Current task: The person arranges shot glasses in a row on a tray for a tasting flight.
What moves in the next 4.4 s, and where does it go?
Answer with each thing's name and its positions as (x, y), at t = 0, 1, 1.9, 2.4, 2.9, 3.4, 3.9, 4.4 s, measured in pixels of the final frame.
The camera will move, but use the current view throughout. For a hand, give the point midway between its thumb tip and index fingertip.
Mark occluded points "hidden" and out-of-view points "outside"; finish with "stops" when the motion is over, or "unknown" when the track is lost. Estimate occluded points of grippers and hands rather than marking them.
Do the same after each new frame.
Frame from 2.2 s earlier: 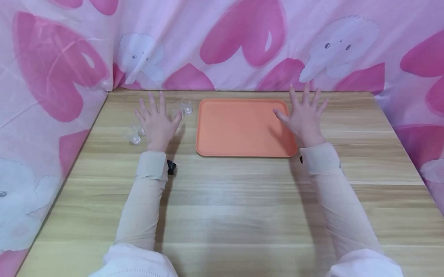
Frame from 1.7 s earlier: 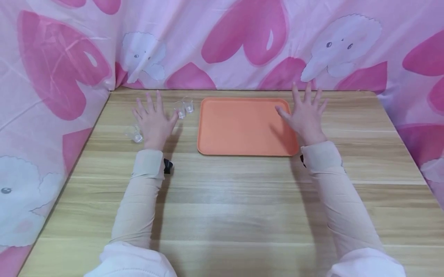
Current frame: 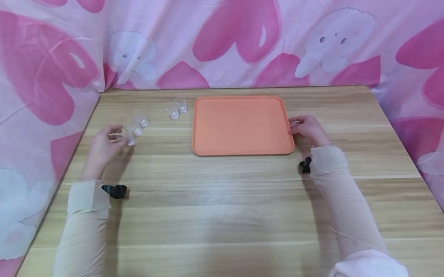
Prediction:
clear shot glass: (128, 138) (172, 123) (249, 122) (266, 123) (271, 125) stops
left hand: (123, 132) (174, 117) (255, 118) (272, 119) (276, 119) (275, 117) (239, 102) (173, 88)

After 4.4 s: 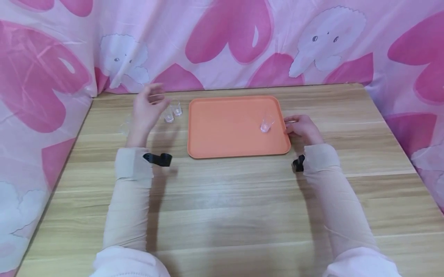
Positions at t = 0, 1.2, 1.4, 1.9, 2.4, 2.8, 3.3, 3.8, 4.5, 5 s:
clear shot glass: (126, 129) (126, 129) (131, 132) (132, 132) (130, 129) (133, 122) (175, 119) (214, 122) (242, 122) (252, 124)
left hand: (166, 90) (124, 121) (126, 123) (127, 126) (123, 123) (131, 114) (176, 112) (218, 115) (247, 118) (257, 119)

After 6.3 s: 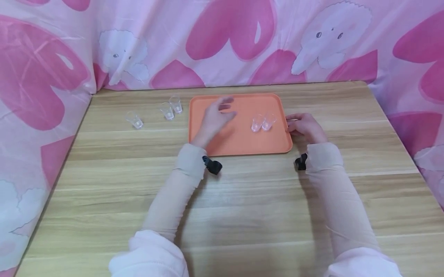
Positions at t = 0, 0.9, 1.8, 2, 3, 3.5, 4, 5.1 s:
clear shot glass: (136, 121) (136, 121) (136, 121) (137, 121) (141, 107) (175, 102) (214, 109) (244, 122)
left hand: (236, 104) (135, 96) (129, 114) (131, 115) (137, 100) (175, 94) (217, 104) (247, 120)

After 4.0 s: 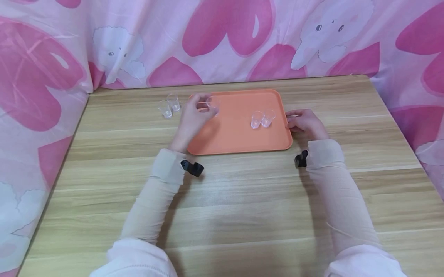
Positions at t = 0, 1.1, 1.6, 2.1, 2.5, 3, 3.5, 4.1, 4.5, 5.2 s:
clear shot glass: (212, 107) (243, 119) stops
left hand: (215, 102) (246, 117) (248, 116) (237, 109) (198, 96) (159, 94) (155, 102) (161, 108) stops

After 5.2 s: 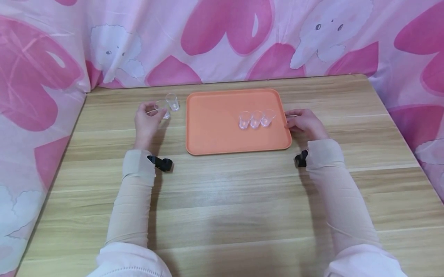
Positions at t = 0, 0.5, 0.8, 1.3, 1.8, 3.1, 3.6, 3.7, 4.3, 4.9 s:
clear shot glass: (163, 110) (160, 103) (168, 100) (199, 107) (224, 115) (232, 119) stops
left hand: (159, 105) (156, 96) (167, 91) (200, 99) (225, 109) (233, 117) (234, 117) (234, 117) (219, 107) (176, 92)

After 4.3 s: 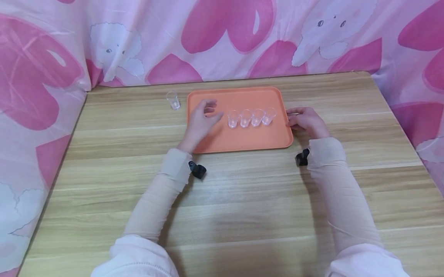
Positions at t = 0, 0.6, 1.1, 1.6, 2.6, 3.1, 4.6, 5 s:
clear shot glass: (174, 102) (174, 102) (174, 102) (174, 101) (173, 102) (179, 98) (217, 116) (220, 118)
left hand: (220, 106) (176, 91) (168, 94) (170, 95) (170, 96) (177, 90) (218, 110) (221, 114)

